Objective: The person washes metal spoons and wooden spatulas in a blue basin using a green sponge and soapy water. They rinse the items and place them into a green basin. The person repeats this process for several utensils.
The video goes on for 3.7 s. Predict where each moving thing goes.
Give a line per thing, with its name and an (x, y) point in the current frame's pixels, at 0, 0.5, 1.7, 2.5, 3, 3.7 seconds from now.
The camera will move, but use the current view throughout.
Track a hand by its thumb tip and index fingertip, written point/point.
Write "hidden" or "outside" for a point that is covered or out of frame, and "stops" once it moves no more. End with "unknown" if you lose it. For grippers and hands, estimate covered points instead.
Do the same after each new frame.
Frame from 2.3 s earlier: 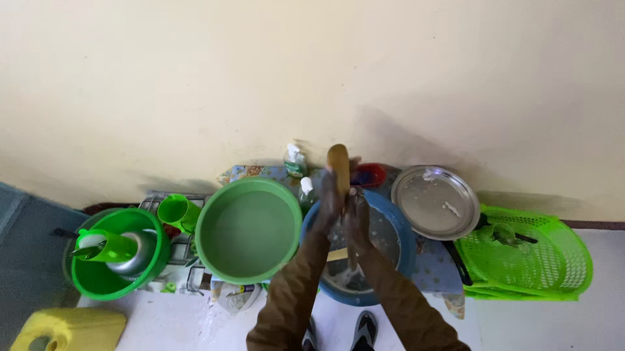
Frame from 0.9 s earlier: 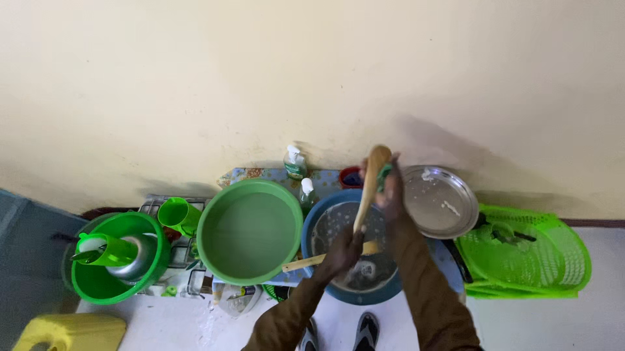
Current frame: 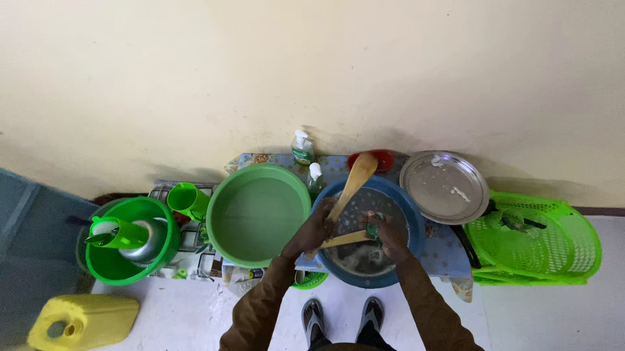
wooden spoon with rounded head: (342, 203) (332, 228) (345, 188) (346, 198) (347, 188) (340, 196)
green sponge: (372, 231) (387, 190) hidden (363, 164) stops
left hand: (331, 219)/(334, 202) (326, 229)/(340, 224) (357, 189)/(352, 186) (350, 170)/(358, 186) (358, 187)/(357, 192) (356, 183)/(354, 190)
right hand: (374, 210)/(366, 215) (390, 172)/(389, 176) (349, 160)/(351, 172) (388, 210)/(387, 215) (346, 158)/(345, 167) (380, 201)/(375, 200)

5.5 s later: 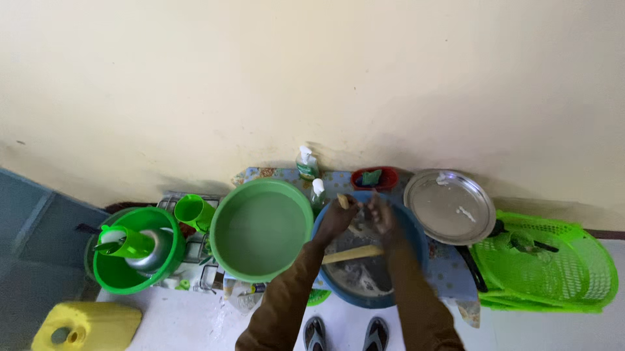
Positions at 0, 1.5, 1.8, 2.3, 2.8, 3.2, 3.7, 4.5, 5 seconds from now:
wooden spoon with rounded head: (347, 210) (367, 200) (320, 207) (259, 224) (252, 234) stops
long flat wooden spatula: (340, 256) (340, 256) (340, 256) (344, 242) (337, 225) (339, 207) (350, 194) (342, 193) (347, 220)
green sponge: (371, 177) (371, 177) (371, 177) (371, 177) (371, 177) (371, 177) (367, 169) (378, 197) (359, 221)
left hand: (360, 198)/(356, 205) (337, 197)/(339, 211) (318, 196)/(316, 192) (263, 221)/(265, 216) (313, 233)/(322, 218) (336, 201)/(339, 197) (352, 184)/(351, 182) (332, 183)/(330, 180) (324, 257)/(332, 240)
right hand: (375, 192)/(370, 197) (398, 206)/(395, 202) (349, 245)/(349, 226) (341, 250)/(332, 235) (339, 230)/(333, 219) (368, 208)/(363, 201) (351, 177)/(353, 167) (388, 191)/(387, 195) (357, 209)/(354, 205)

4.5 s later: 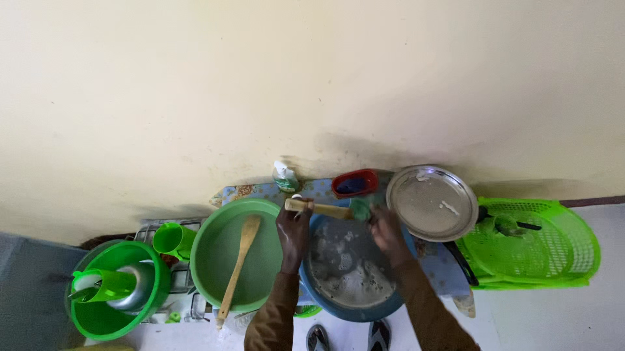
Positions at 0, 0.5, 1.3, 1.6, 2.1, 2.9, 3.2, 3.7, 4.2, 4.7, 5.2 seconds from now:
long flat wooden spatula: (325, 210) (328, 247) (337, 235) (330, 250) (338, 261) (333, 256) (330, 259) (338, 260) (341, 270) (327, 253) (328, 271)
green sponge: (361, 209) (346, 237) (345, 215) (335, 228) (361, 193) (347, 226) (352, 209) (360, 211) (366, 202) (326, 247) (334, 228)
left hand: (311, 204)/(309, 201) (312, 287)/(319, 266) (328, 253)/(334, 277) (325, 259)/(332, 285) (335, 283)/(336, 281) (340, 282)/(334, 271) (334, 287)/(328, 272) (338, 289)/(337, 279) (343, 297)/(337, 292) (332, 272)/(335, 256) (330, 290)/(329, 274)
right hand: (371, 202)/(370, 206) (343, 224)/(339, 219) (340, 206)/(368, 190) (335, 214)/(324, 220) (358, 193)/(363, 184) (341, 219)/(339, 219) (338, 202)/(364, 184) (353, 199)/(355, 203) (355, 195)/(360, 200) (321, 227)/(334, 216) (331, 218)/(339, 200)

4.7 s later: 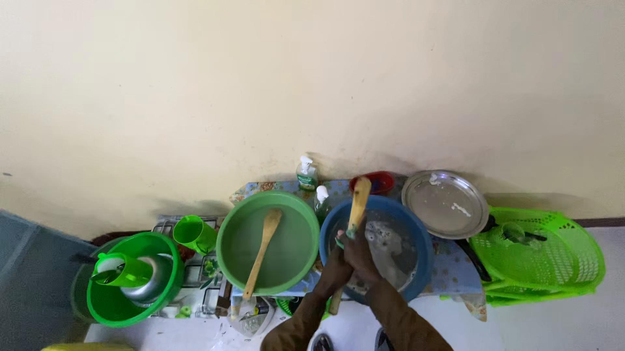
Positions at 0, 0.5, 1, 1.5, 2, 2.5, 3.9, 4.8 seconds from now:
long flat wooden spatula: (350, 241) (350, 259) (353, 263) (357, 255) (341, 248) (343, 260) (338, 272) (355, 278)
green sponge: (350, 235) (358, 218) (357, 218) (356, 219) (355, 219) (364, 184) hidden hidden
left hand: (354, 259)/(357, 245) (351, 277)/(350, 263) (353, 282)/(350, 269) (357, 277)/(352, 268) (350, 244)/(349, 240) (343, 246)/(351, 262) (354, 266)/(355, 255) (361, 289)/(359, 275)
right hand: (345, 216)/(356, 209) (354, 210)/(362, 194) (367, 200)/(371, 197) (373, 180)/(374, 192) (341, 207)/(361, 197) (360, 180)/(368, 171) (342, 212)/(347, 200) (360, 206)/(363, 217)

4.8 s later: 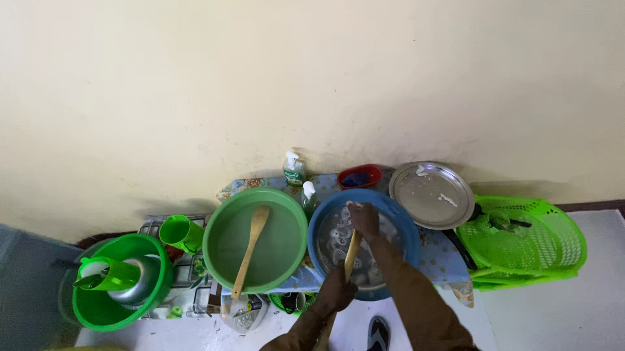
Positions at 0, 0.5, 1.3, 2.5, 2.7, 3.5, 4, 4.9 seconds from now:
long flat wooden spatula: (346, 273) (337, 265) (353, 252) (330, 226) (332, 233) (346, 240) (339, 251) (339, 259)
green sponge: hidden (373, 227) hidden (355, 227) (371, 220) (344, 204) (341, 225) (346, 227)
left hand: (351, 285)/(349, 270) (339, 248)/(346, 264) (348, 224)/(360, 229) (336, 217)/(339, 220) (339, 214)/(348, 223) (356, 229)/(353, 221) (340, 226)/(345, 236) (342, 220)/(345, 238)
right hand: (348, 201)/(351, 212) (386, 209)/(368, 216) (345, 233)/(343, 229) (359, 228)/(365, 219) (375, 218)/(378, 212) (347, 194)/(349, 196) (344, 223)/(347, 222) (354, 213)/(354, 222)

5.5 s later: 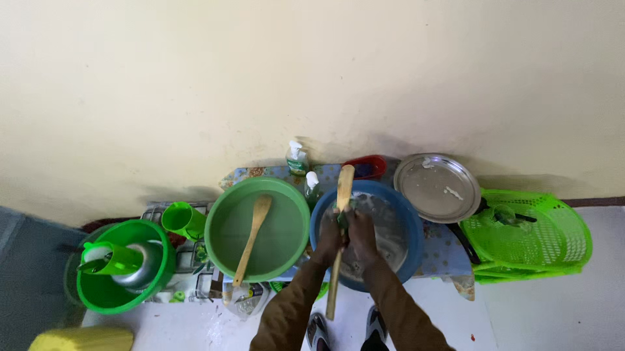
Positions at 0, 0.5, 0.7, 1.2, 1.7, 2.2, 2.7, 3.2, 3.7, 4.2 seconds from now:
long flat wooden spatula: (339, 241) (339, 239) (348, 247) (350, 240) (344, 228) (345, 222) (346, 217) (346, 217) (343, 213) (342, 211)
green sponge: (343, 219) (343, 210) (362, 185) (363, 178) (352, 202) (360, 201) (362, 195) (364, 192) (369, 187) (363, 194)
left hand: (341, 211)/(339, 219) (340, 211)/(349, 228) (350, 216)/(356, 234) (347, 210)/(360, 224) (345, 213)/(346, 208) (352, 213)/(347, 209) (352, 210)/(348, 212) (350, 206)/(347, 214) (354, 207)/(345, 210) (344, 203)/(344, 209)
right hand: (349, 201)/(344, 216) (347, 200)/(342, 216) (360, 184)/(355, 188) (353, 181)/(353, 179) (353, 188)/(353, 211) (364, 186)/(359, 206) (366, 181)/(351, 189) (359, 193)/(356, 196) (366, 190)/(368, 202) (355, 186)/(357, 198)

